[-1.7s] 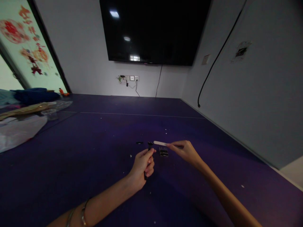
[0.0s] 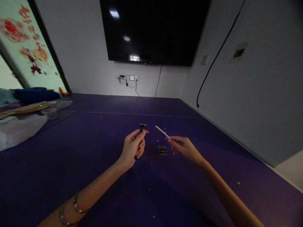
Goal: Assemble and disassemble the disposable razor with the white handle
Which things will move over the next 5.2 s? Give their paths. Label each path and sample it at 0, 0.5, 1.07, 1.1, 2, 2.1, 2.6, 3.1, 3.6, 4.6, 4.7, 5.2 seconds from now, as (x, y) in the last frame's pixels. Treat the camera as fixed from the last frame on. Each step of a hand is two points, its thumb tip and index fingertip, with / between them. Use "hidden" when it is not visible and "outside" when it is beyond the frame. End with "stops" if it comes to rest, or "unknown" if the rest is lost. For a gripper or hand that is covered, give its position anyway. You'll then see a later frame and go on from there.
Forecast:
razor handle, white and black: (140, 140) (140, 140) (141, 142) (141, 142) (143, 146) (143, 146) (144, 147) (144, 148) (144, 148) (155, 153) stops
long white cleaning brush: (168, 137) (160, 167) stops
black razor blade cartridge: hidden hidden hidden hidden (162, 149) (162, 149) (160, 145) (159, 146) (159, 142) (156, 141) stops
left hand: (146, 132)/(148, 131) (147, 132)/(149, 132) (148, 134)/(150, 135) (148, 134)/(150, 136) (150, 138)/(149, 141) (150, 138)/(149, 141) (151, 140)/(150, 142) (151, 140)/(151, 144) (146, 141)/(150, 145) (158, 154)/(160, 152) stops
right hand: (169, 141)/(165, 141) (159, 158)/(162, 163) (156, 157)/(160, 162) (156, 156)/(161, 162) (164, 150)/(162, 150) (164, 150)/(162, 150) (164, 146)/(161, 146) (163, 148)/(158, 146) (162, 144)/(158, 142) (163, 143)/(157, 136) stops

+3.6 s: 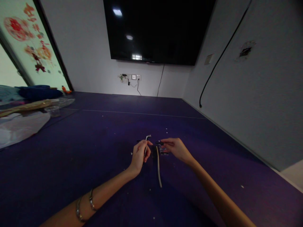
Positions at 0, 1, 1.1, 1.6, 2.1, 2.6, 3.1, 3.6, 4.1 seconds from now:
razor handle, white and black: (145, 148) (157, 153) (157, 153) (157, 153) (157, 153) (157, 154) (158, 154) (151, 149) (152, 149)
black razor blade cartridge: (160, 143) (158, 141) (158, 141) (158, 140) (158, 140) (158, 141) (158, 141) (148, 134) (147, 135)
left hand: (148, 140)/(152, 145) (160, 154)/(161, 152) (160, 154)/(162, 152) (160, 154)/(161, 152) (160, 154)/(161, 152) (160, 155)/(161, 153) (161, 155)/(161, 153) (156, 143)/(153, 143) (156, 144)/(151, 144)
right hand: (163, 145)/(159, 142) (165, 143)/(159, 136) (164, 143)/(159, 136) (165, 143)/(159, 137) (165, 143)/(160, 139) (165, 144)/(162, 137) (166, 144)/(162, 138) (161, 147)/(160, 148) (152, 157)/(153, 160)

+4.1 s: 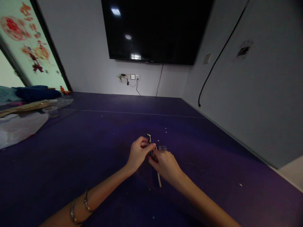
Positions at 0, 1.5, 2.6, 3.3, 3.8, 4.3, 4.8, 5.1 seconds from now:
razor handle, white and black: (151, 149) (150, 160) stops
black razor blade cartridge: (139, 141) (139, 141) (139, 141) (154, 145) (157, 147) (164, 147) stops
black razor blade cartridge: (146, 135) (149, 147) (149, 147) hidden hidden hidden hidden hidden
left hand: (155, 144)/(150, 144) (137, 134)/(138, 140) (137, 142)/(138, 141) (150, 147)/(151, 147) (153, 149)/(154, 148) (161, 154)/(162, 145) (162, 154)/(164, 146) (163, 154)/(164, 146)
right hand: (151, 157)/(153, 160) (151, 164)/(157, 169) (167, 145)/(168, 150) (162, 148)/(158, 144) (161, 149)/(158, 147) (168, 149)/(166, 147) stops

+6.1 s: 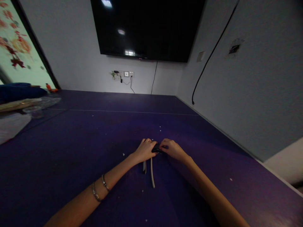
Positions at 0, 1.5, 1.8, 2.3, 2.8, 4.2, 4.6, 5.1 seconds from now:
black razor blade cartridge: (158, 147) (156, 141) (156, 141) (157, 141) (158, 144) (158, 147) (158, 147) hidden
left hand: (156, 153)/(158, 145) (155, 137)/(153, 143) (156, 138)/(153, 146) (155, 140)/(154, 145) (157, 144)/(156, 143) (156, 154)/(158, 146) (156, 153)/(158, 146) (153, 143)/(152, 141)
right hand: (161, 148)/(159, 149) (160, 143)/(158, 143) (159, 143)/(156, 143) (160, 143)/(159, 143) (162, 144)/(160, 145) (160, 149)/(157, 150) (160, 150)/(157, 150) (165, 141)/(162, 141)

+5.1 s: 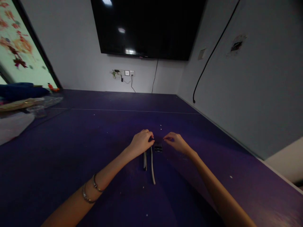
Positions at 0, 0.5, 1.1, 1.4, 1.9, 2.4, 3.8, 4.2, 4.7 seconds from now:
razor handle, white and black: (145, 160) (145, 160) (145, 158) (150, 154) (169, 153) (198, 153) (201, 157) stops
long white cleaning brush: (152, 164) (152, 164) (152, 164) (152, 164) (152, 164) (152, 163) (180, 185) (190, 188) (220, 159)
black razor blade cartridge: hidden (143, 145) (146, 143) (152, 137) (169, 135) (191, 141) (189, 143) stops
left hand: (153, 141)/(153, 139) (147, 158)/(141, 161) (148, 157)/(144, 159) (152, 153)/(149, 154) (153, 159)/(148, 162) (155, 158)/(149, 160) (169, 164)/(166, 164) (174, 166)/(168, 163) (155, 153)/(156, 141)
right hand: (165, 140)/(163, 140) (165, 138)/(161, 138) (161, 139)/(160, 137) (153, 145)/(153, 144) (167, 144)/(165, 143) (195, 148)/(194, 150) (170, 157)/(169, 155) (172, 155)/(171, 151) (203, 146)/(201, 147)

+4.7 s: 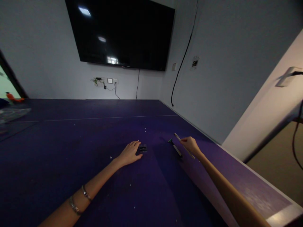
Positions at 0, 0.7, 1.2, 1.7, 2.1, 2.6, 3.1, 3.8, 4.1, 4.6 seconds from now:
clear plastic razor cartridge case: (143, 149) (143, 149) (144, 148) (158, 155) (164, 153) (187, 146) stops
left hand: (141, 154)/(142, 144) (141, 153)/(142, 143) (141, 152)/(143, 143) (154, 160)/(156, 149) (156, 163)/(157, 149) (145, 158)/(147, 149) (146, 159)/(147, 153) (139, 155)/(141, 150) (122, 150)/(124, 145) (110, 151)/(112, 146)
right hand: (181, 142)/(179, 143) (180, 145)/(179, 146) (179, 142)/(179, 145) (162, 167)/(156, 150) (166, 159)/(161, 148) (190, 149)/(184, 143) (190, 149)/(184, 142) (185, 142)/(182, 137) (167, 142)/(163, 140) (153, 149)/(153, 142)

